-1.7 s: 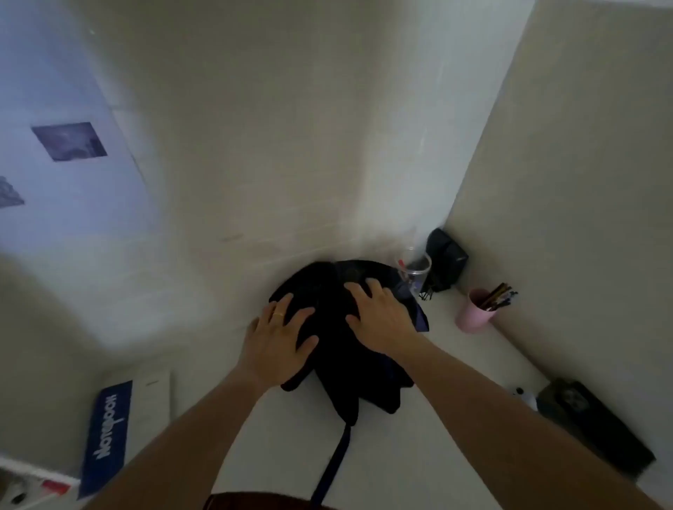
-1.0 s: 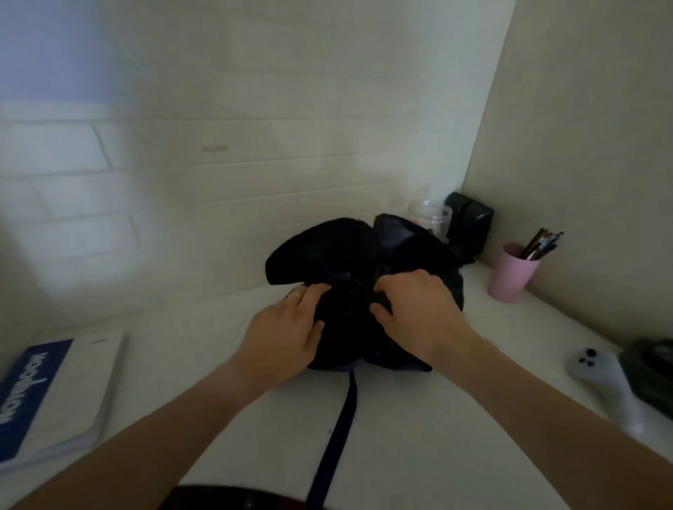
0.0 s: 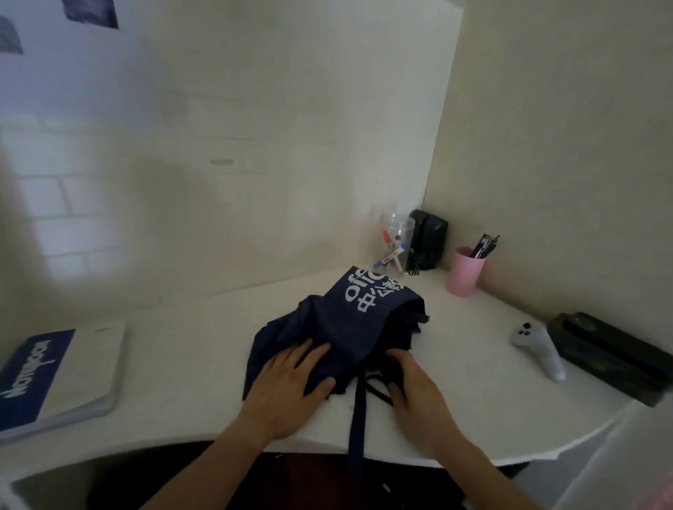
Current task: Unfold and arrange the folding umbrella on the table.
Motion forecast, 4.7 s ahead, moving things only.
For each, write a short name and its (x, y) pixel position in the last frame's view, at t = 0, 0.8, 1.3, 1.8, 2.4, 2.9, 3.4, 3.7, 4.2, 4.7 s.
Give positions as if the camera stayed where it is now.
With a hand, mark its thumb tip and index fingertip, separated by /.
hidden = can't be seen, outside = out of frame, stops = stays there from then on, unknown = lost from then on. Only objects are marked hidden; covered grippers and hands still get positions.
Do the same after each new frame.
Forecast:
navy blue folding umbrella: (342, 328) (341, 333) (396, 275) (377, 280) (303, 302) (287, 324) (284, 325) (285, 320) (297, 328) (299, 330)
left hand: (333, 378)/(328, 340) (310, 329)/(302, 315) (354, 284)/(340, 285) (317, 267)/(323, 263) (269, 234)/(271, 241) (247, 260)/(210, 240) (239, 295)/(241, 297) (276, 312)/(275, 308) (305, 372)/(320, 408) (261, 347)/(292, 377)
right hand: (394, 387)/(385, 354) (344, 350)/(359, 330) (406, 301)/(388, 301) (468, 276)/(418, 280) (295, 296)/(315, 261) (300, 325)/(298, 303) (300, 321)/(299, 312) (305, 316)/(295, 299) (333, 391)/(341, 366) (342, 423)/(345, 385)

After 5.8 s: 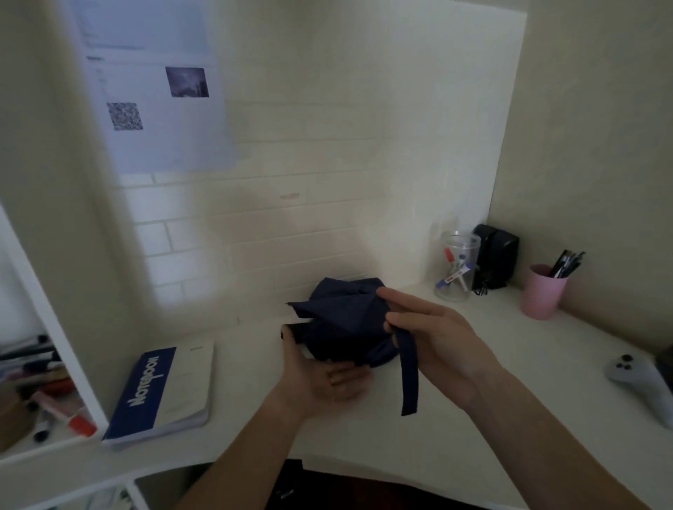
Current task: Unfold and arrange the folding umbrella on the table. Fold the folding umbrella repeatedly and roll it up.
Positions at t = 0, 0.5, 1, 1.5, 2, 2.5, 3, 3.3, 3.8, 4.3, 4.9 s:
navy blue folding umbrella: (345, 318) (347, 325) (345, 345) (334, 361) (330, 363) (334, 362) (338, 363) (337, 364) (338, 360) (339, 366) (336, 368)
left hand: (289, 322)/(347, 361) (327, 309)/(339, 322) (292, 330)/(275, 341) (346, 466)/(352, 412) (318, 467)/(330, 443) (333, 429)/(344, 395) (317, 351)/(303, 327) (297, 321)/(297, 324) (293, 334)/(301, 337) (327, 382)/(334, 380) (317, 422)/(307, 437)
right hand: (388, 323)/(376, 296) (435, 425)/(413, 384) (408, 451)/(389, 417) (370, 506)/(387, 485) (377, 445)/(364, 417) (366, 413)/(357, 395) (364, 360)/(378, 328) (385, 316)/(399, 311) (367, 386)/(377, 349) (378, 385)/(381, 400) (377, 416)/(380, 407)

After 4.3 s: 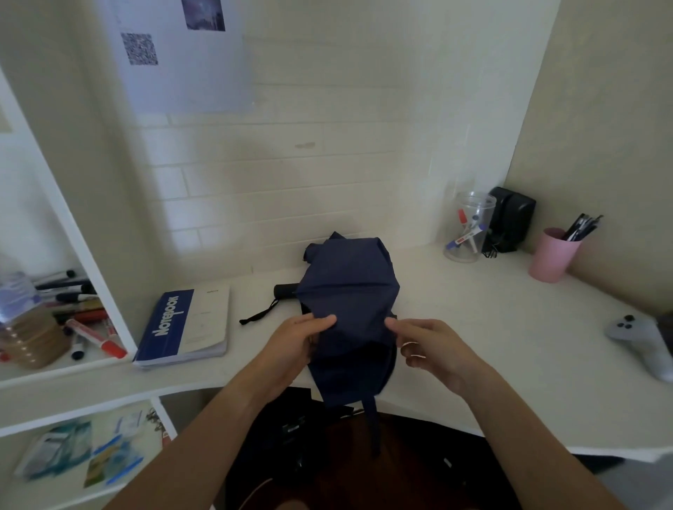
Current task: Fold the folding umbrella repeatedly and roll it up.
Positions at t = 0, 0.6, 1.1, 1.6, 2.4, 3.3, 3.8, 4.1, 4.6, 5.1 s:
left hand: (338, 320)/(344, 321) (327, 355)/(318, 368) (330, 379)/(333, 365) (347, 367)/(353, 341) (329, 386)/(331, 344) (320, 286)/(311, 290) (321, 265)/(324, 276) (320, 304)/(322, 313) (327, 346)/(329, 372) (312, 299)/(315, 310)
right hand: (386, 325)/(388, 339) (383, 354)/(386, 348) (354, 369)/(351, 347) (362, 384)/(361, 380) (378, 283)/(387, 277) (381, 309)/(388, 292) (382, 285)/(379, 295) (382, 311)/(385, 315) (383, 339)/(381, 338) (375, 319)/(376, 324)

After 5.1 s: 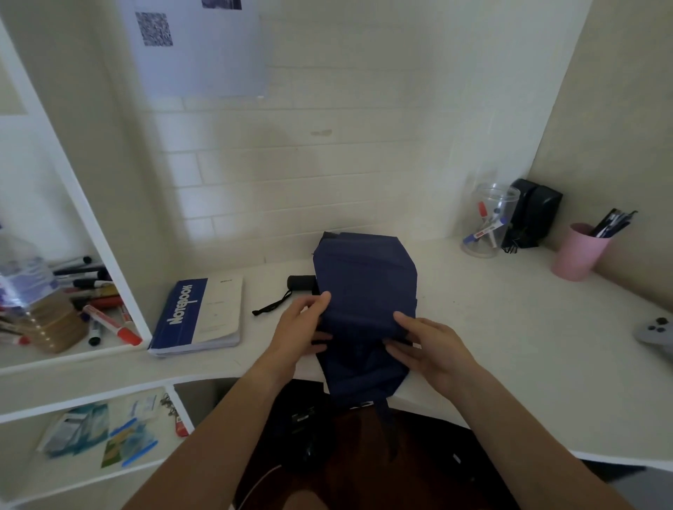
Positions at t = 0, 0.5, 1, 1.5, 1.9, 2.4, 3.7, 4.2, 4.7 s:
left hand: (327, 292)/(330, 303) (344, 310)/(323, 280) (347, 347)/(342, 308) (350, 368)/(331, 308) (351, 373)/(330, 308) (350, 348)/(345, 310) (340, 368)/(345, 335) (342, 322)/(340, 313) (331, 331)/(339, 343)
right hand: (392, 315)/(392, 320) (387, 338)/(399, 324) (401, 330)/(397, 316) (396, 359)/(397, 327) (365, 346)/(362, 312) (369, 369)/(368, 325) (406, 324)/(406, 319) (393, 336)/(398, 325) (392, 323)/(395, 331)

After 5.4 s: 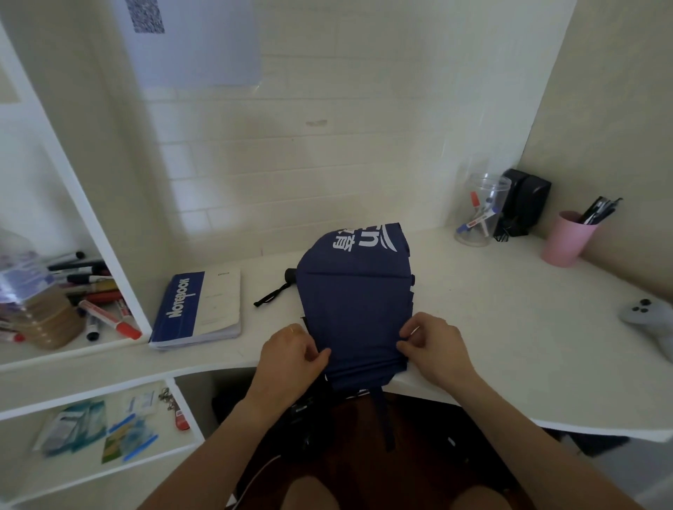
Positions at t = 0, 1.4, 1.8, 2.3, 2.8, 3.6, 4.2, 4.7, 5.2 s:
navy blue folding umbrella: (354, 300) (358, 293) (358, 305) (357, 306) (361, 314) (366, 315) (367, 316) (365, 316) (360, 307)
left hand: (328, 349)/(313, 363) (353, 356)/(368, 331) (356, 358)/(371, 324) (358, 360)/(334, 288) (355, 358)/(328, 312) (336, 335)/(338, 301) (343, 350)/(358, 324) (339, 353)/(369, 338) (344, 346)/(367, 331)
right hand: (399, 343)/(403, 338) (388, 251)/(392, 243) (380, 281)/(380, 255) (384, 256)/(383, 254) (400, 348)/(397, 344) (394, 349)/(399, 352) (397, 363)/(390, 348) (372, 274)/(371, 255) (372, 272)/(371, 266)

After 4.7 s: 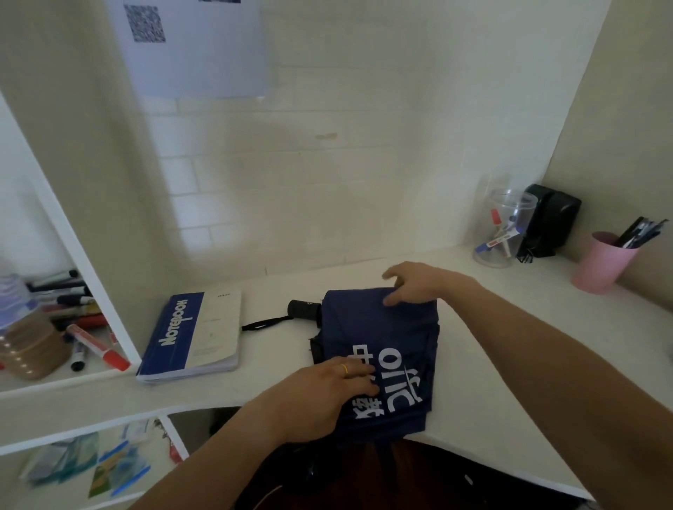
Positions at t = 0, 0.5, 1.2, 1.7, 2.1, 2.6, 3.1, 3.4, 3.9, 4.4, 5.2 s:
navy blue folding umbrella: (375, 349) (370, 341) (369, 341) (375, 336) (375, 339) (374, 339) (375, 342) (375, 341) (380, 326) (382, 329) (380, 324)
left hand: (346, 394)/(381, 377) (352, 385)/(378, 368) (354, 390)/(371, 369) (356, 392)/(360, 354) (353, 392)/(350, 388) (351, 399)/(351, 383) (359, 351)/(369, 364) (377, 402)/(373, 370) (362, 391)/(380, 349) (352, 386)/(361, 341) (373, 391)/(390, 361)
right hand: (384, 301)/(383, 279) (385, 302)/(384, 296) (409, 357)/(397, 347) (405, 407)/(387, 397) (405, 396)/(402, 374) (420, 389)/(418, 381) (413, 382)/(421, 383) (413, 373)/(419, 372) (394, 390)/(391, 341) (406, 390)/(395, 345) (390, 266)/(399, 265)

